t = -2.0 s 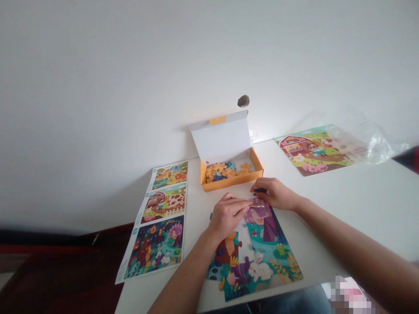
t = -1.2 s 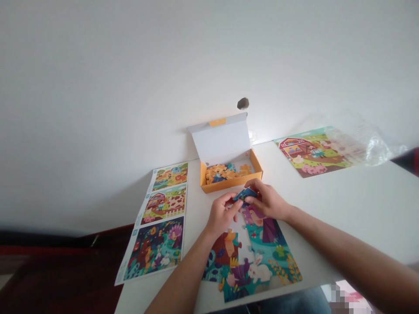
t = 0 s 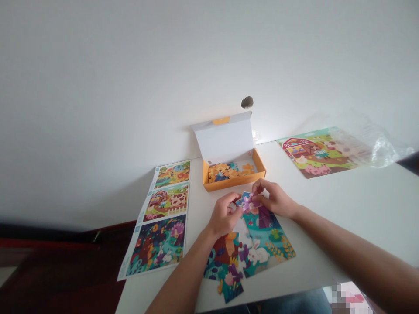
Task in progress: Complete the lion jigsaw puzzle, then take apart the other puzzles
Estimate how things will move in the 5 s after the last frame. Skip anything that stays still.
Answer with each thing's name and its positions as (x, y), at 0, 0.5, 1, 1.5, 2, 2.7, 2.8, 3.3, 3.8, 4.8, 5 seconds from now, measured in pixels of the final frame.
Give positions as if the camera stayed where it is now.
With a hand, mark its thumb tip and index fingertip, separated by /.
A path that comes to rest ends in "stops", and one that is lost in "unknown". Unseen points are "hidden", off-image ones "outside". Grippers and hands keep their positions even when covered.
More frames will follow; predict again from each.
bunch of purple puzzle pieces: (244, 202) (245, 206) (252, 217) (253, 219) (253, 218) (242, 197) (242, 197) (244, 195) (243, 195) (210, 176) (216, 171)
left hand: (243, 205)/(244, 202) (248, 209)/(246, 210) (252, 223)/(251, 224) (253, 224)/(252, 224) (252, 224)/(253, 224) (243, 199)/(242, 199) (243, 198)/(241, 198) (244, 199)/(243, 197) (247, 202)/(247, 196) (212, 183)/(209, 177) (215, 183)/(207, 170)
right hand: (254, 198)/(256, 196) (259, 210)/(259, 196) (259, 207)/(256, 197) (268, 210)/(269, 198) (276, 209)/(262, 202) (271, 196)/(267, 191) (267, 197)/(264, 193) (256, 193)/(253, 187) (251, 197)/(242, 187) (257, 230)/(255, 212) (255, 229)/(255, 212)

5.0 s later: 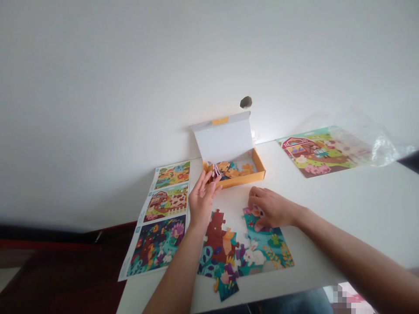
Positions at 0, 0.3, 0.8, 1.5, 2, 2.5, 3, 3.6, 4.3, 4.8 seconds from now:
dark forest jigsaw puzzle: (245, 252) (245, 252) (244, 250) (232, 232) (231, 232) (228, 237) stops
bunch of teal puzzle pieces: (253, 218) (253, 218) (245, 213) (241, 199) (238, 198) (238, 199) (235, 198) (232, 195) (239, 199) (236, 197)
left hand: (214, 183)/(206, 171) (234, 198)/(235, 197) (249, 216)/(247, 214) (238, 200)/(237, 200) (235, 196)/(234, 196) (235, 196)/(235, 199) (236, 198)/(234, 199) (235, 196)/(236, 187) (239, 201)/(241, 199) (237, 198)/(238, 195)
right hand: (255, 229)/(255, 212) (255, 228)/(255, 212) (254, 220)/(249, 208) (250, 212)/(251, 204) (250, 209)/(250, 205) (249, 210)/(251, 205) (251, 217)/(252, 210) (253, 228)/(252, 211) (257, 210)/(257, 188) (259, 211)/(258, 185)

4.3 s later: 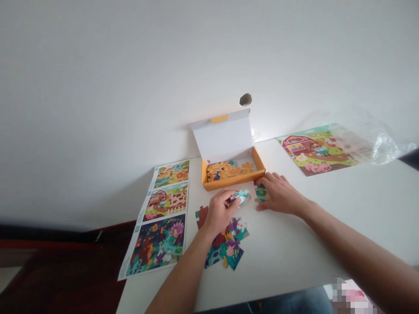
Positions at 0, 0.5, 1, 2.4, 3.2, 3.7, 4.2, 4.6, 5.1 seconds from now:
bunch of teal puzzle pieces: (239, 198) (236, 196) (234, 195) (242, 198) (242, 199) (239, 202) (238, 202) (238, 201) (230, 192)
left hand: (239, 200)/(241, 197) (237, 197)/(238, 194) (235, 196)/(235, 194) (243, 207)/(244, 198) (240, 195)/(244, 199) (237, 192)/(236, 200) (234, 191)/(234, 199) (233, 190)/(231, 197) (228, 187)/(227, 194)
right hand: (257, 209)/(257, 187) (258, 209)/(258, 184) (256, 221)/(255, 194) (248, 209)/(240, 191) (250, 206)/(248, 204) (254, 206)/(246, 206) (256, 208)/(246, 209) (256, 208)/(246, 210) (253, 212)/(247, 210)

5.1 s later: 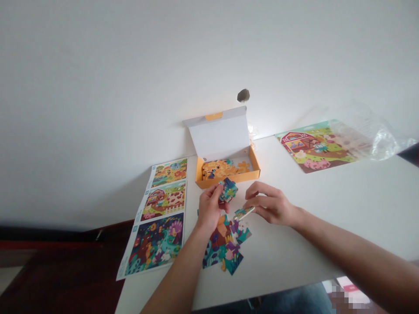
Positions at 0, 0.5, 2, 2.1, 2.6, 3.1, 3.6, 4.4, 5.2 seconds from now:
dark forest jigsaw puzzle: (225, 242) (225, 242) (225, 242) (225, 242) (238, 221) (237, 222) (235, 219) (239, 222) (242, 224)
left hand: (226, 186)/(225, 192) (227, 189)/(234, 189) (212, 212)/(208, 222) (213, 226)/(209, 235) (233, 206)/(234, 210) (230, 202)/(233, 206) (213, 192)/(212, 193) (228, 205)/(224, 197) (245, 213)/(241, 209)
right hand: (250, 210)/(245, 209) (254, 182)/(258, 175) (247, 219)/(235, 202) (245, 245)/(228, 224) (258, 214)/(255, 196) (247, 252)/(241, 230) (252, 259)/(243, 226) (254, 253)/(247, 227) (243, 204)/(238, 193)

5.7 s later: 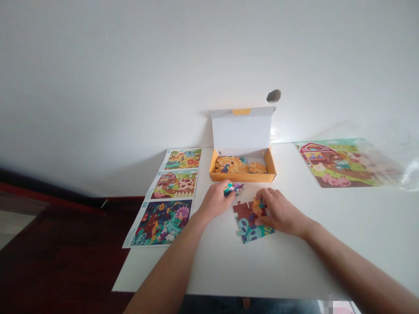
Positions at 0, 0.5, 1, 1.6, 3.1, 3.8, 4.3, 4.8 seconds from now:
dark forest jigsaw puzzle: (253, 221) (250, 223) (251, 223) (250, 225) (252, 217) (247, 200) (253, 196) (283, 175)
left hand: (237, 193)/(236, 190) (251, 205)/(248, 204) (242, 193)/(242, 187) (245, 194)/(251, 191) (248, 200)/(251, 191) (239, 192)/(240, 179) (256, 200)/(255, 184) (235, 188)/(236, 180)
right hand: (258, 220)/(258, 203) (253, 214)/(253, 194) (265, 237)/(261, 215) (247, 215)/(256, 213) (256, 233)/(243, 201) (255, 213)/(250, 191) (252, 203)/(252, 195) (280, 180)/(288, 177)

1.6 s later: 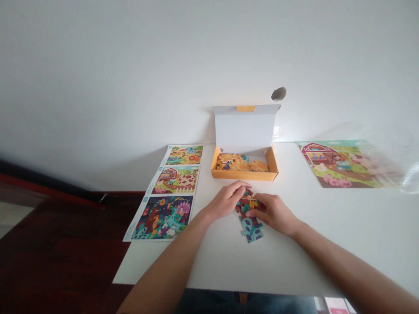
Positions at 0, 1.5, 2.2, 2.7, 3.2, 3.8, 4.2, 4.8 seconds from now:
orange puzzle box: (245, 158) (245, 158) (245, 158) (245, 158) (242, 160) (255, 171) (255, 173) (253, 182)
dark forest jigsaw puzzle: (250, 222) (253, 215) (248, 198) (254, 194) (285, 174) hidden hidden hidden
left hand: (247, 192)/(252, 189) (250, 198)/(252, 189) (240, 190)/(242, 177) (258, 198)/(257, 182) (236, 185)/(238, 177) (217, 168)/(214, 160) (209, 161)/(218, 156) (233, 179)/(231, 166)
right hand: (248, 212)/(257, 211) (256, 231)/(244, 198) (256, 211)/(252, 189) (254, 201)/(253, 193) (282, 179)/(290, 175) (288, 173)/(297, 156) (284, 178)/(288, 154) (278, 182)/(274, 166)

